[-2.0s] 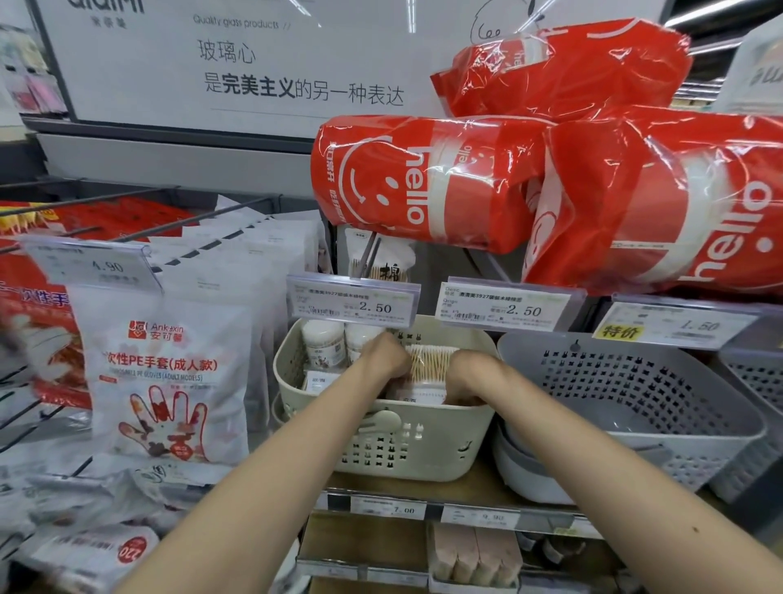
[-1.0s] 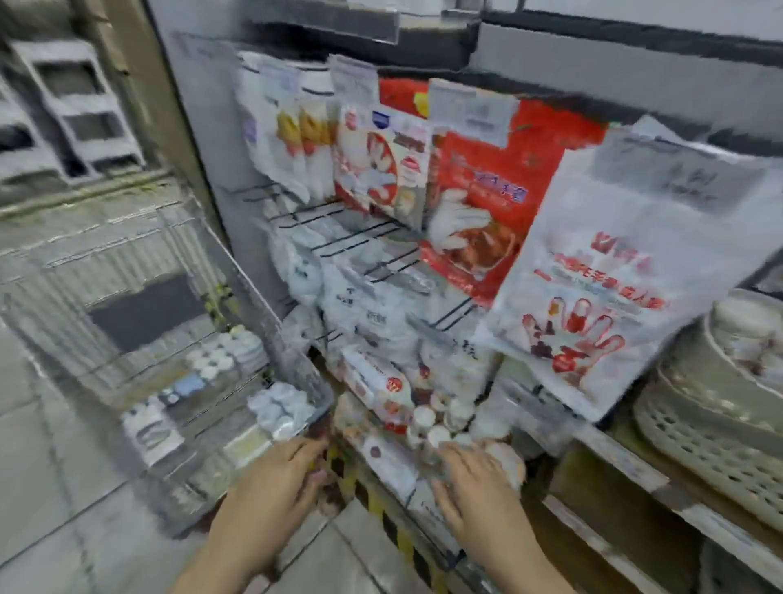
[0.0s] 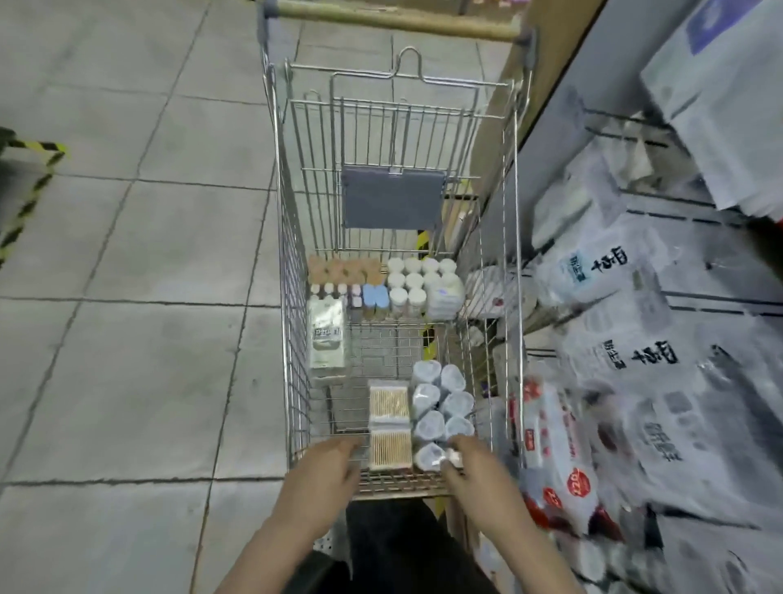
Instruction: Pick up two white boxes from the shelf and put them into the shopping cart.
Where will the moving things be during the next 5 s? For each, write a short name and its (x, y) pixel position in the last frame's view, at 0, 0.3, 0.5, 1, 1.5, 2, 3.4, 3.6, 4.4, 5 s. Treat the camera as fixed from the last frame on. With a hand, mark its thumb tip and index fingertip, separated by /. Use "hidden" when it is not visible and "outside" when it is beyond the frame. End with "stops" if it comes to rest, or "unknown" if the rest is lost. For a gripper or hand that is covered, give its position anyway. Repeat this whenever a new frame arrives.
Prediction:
clear pack of wooden cotton swabs: (390, 448) (390, 448) (390, 448) (384, 436) (370, 433) (358, 433) hidden hidden hidden hidden
clear pack of wooden cotton swabs: (389, 402) (389, 402) (389, 402) (377, 404) (376, 399) (438, 399) hidden hidden hidden hidden
left hand: (360, 454)/(366, 429) (375, 437)/(372, 432) (384, 441)/(368, 439) (383, 440)/(371, 442) (364, 438)/(360, 433) (356, 428)/(350, 428) unknown
right hand: (441, 456)/(439, 437) (408, 413)/(410, 404) (400, 399)/(398, 388) (380, 407)/(389, 381) (381, 403)/(389, 379) (436, 405)/(447, 395) unknown

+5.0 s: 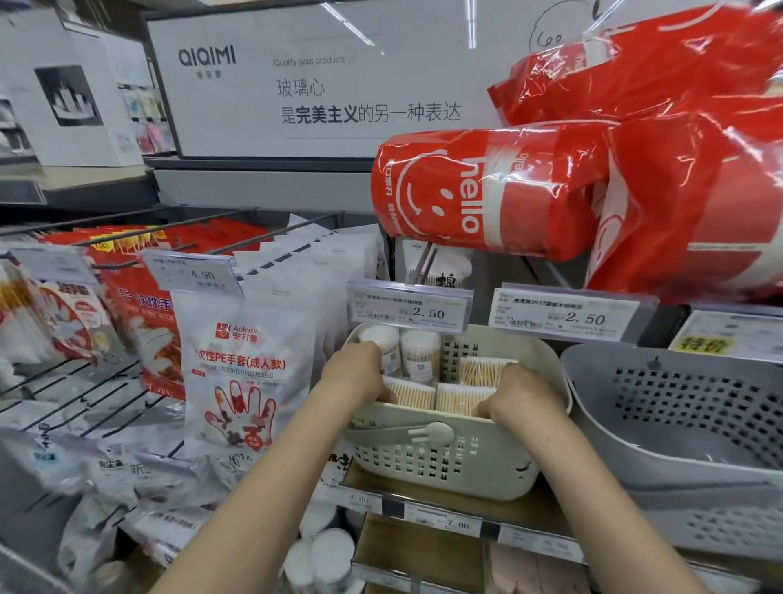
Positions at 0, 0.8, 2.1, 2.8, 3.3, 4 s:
left hand: (393, 394)/(377, 370) (398, 373)/(390, 353) outside outside outside outside
right hand: (489, 403)/(497, 392) (488, 373)/(502, 367) outside outside outside outside

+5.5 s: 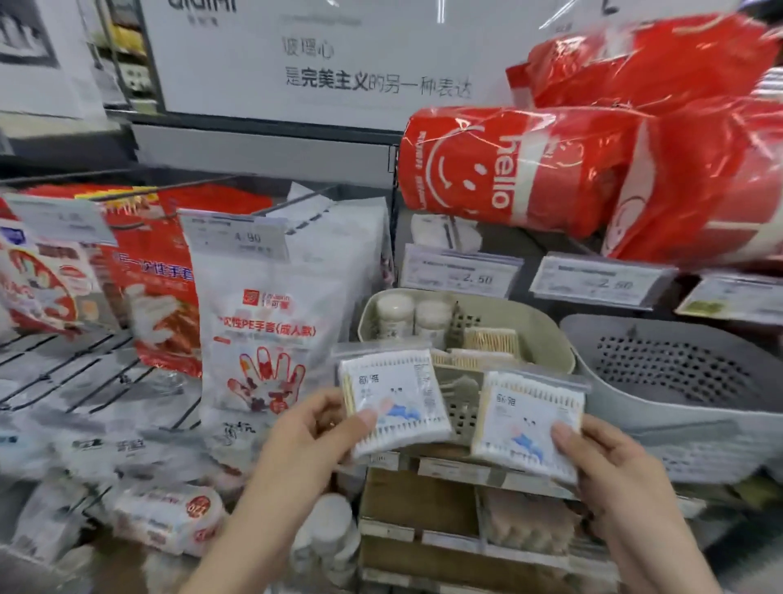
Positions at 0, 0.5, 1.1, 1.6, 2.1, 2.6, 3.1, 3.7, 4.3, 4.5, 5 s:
cotton swab pack with white and blue label: (391, 399) (427, 327) (433, 349) (431, 348) (420, 345) stops
cotton swab pack with white and blue label: (529, 421) (499, 316) (489, 332) stops
left hand: (372, 415)/(373, 408) (415, 322)/(408, 313) (399, 338)/(395, 330) (403, 333)/(400, 327) (288, 499)/(296, 468) outside outside outside outside outside outside
right hand: (545, 426)/(541, 418) (521, 303)/(528, 286) (509, 335)/(507, 339) (510, 325)/(514, 323) (378, 470)/(365, 452) outside outside outside outside outside outside

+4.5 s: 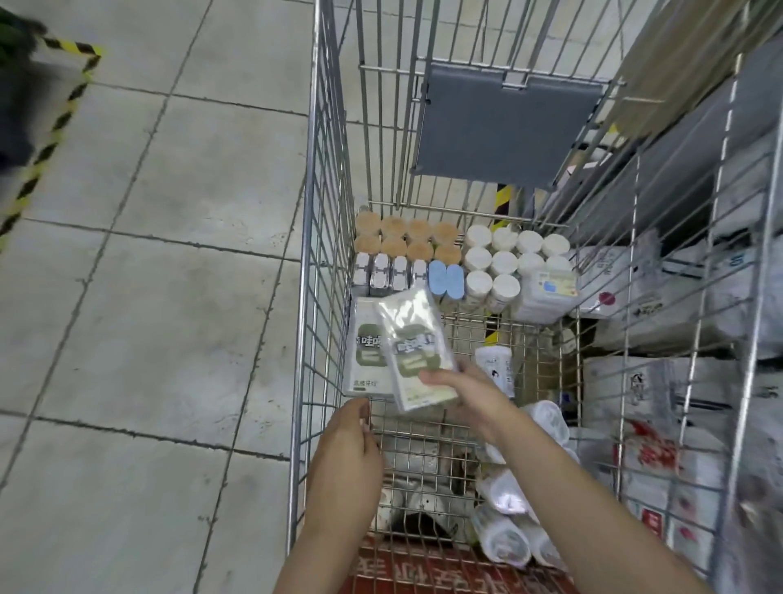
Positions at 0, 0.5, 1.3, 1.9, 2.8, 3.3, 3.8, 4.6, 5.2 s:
white and green toothpick package: (416, 349) (494, 397) (515, 424) (555, 454) hidden hidden hidden hidden hidden
white and green toothpick package: (368, 347) (368, 347) (398, 356) (435, 415) hidden hidden hidden hidden hidden
left hand: (362, 419)/(368, 387) (397, 369)/(356, 341) (421, 366)/(371, 370) (447, 441)/(413, 423) unknown
right hand: (414, 382)/(425, 367) (485, 438)/(498, 410) (506, 457)/(514, 436) (547, 496)/(562, 459) unknown

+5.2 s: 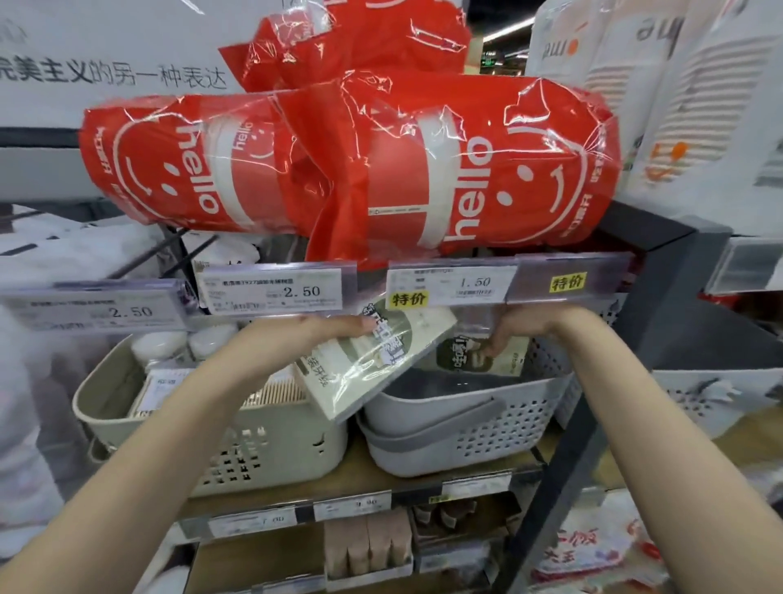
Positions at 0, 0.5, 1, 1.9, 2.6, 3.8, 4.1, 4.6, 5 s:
white and green toothpick package: (475, 355) (452, 381) hidden hidden hidden hidden hidden hidden hidden
white and green toothpick package: (373, 352) (400, 342) (440, 361) (445, 383) (435, 378) hidden hidden hidden hidden
left hand: (376, 320)/(359, 317) (368, 307)/(363, 320) (440, 370)/(427, 323) (441, 375)/(419, 358) (406, 342)/(384, 362) unknown
right hand: (477, 354)/(478, 338) (462, 378)/(460, 356) (494, 354)/(493, 361) (446, 374)/(467, 371) (444, 383)/(470, 365) unknown

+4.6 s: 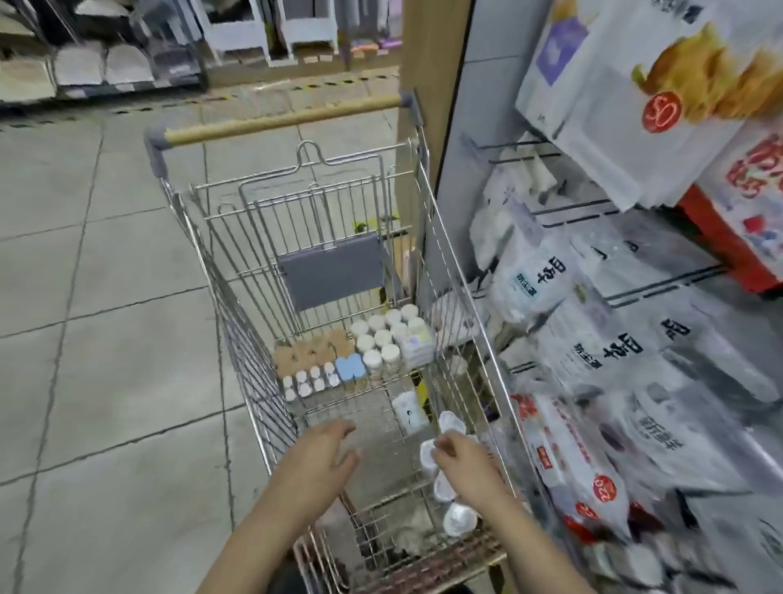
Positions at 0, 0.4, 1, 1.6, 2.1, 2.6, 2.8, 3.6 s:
small white plastic floss box: (417, 338) (417, 338) (419, 339) (428, 361) (433, 380) (440, 396) (455, 438) hidden
small white plastic floss box: hidden hidden hidden (421, 340) (422, 347) (416, 355) (421, 379) hidden
left hand: (359, 441)/(359, 413) (325, 355)/(330, 351) (380, 330)/(387, 331) (417, 346)/(411, 334) (417, 359)/(414, 335) (419, 366)/(412, 355) (419, 394)/(421, 374) unknown
right hand: (432, 449)/(429, 447) (404, 374)/(402, 382) (410, 337)/(415, 354) (420, 368)/(420, 369) (425, 387)/(425, 391) (429, 406)/(432, 410) (439, 449)/(443, 457) unknown

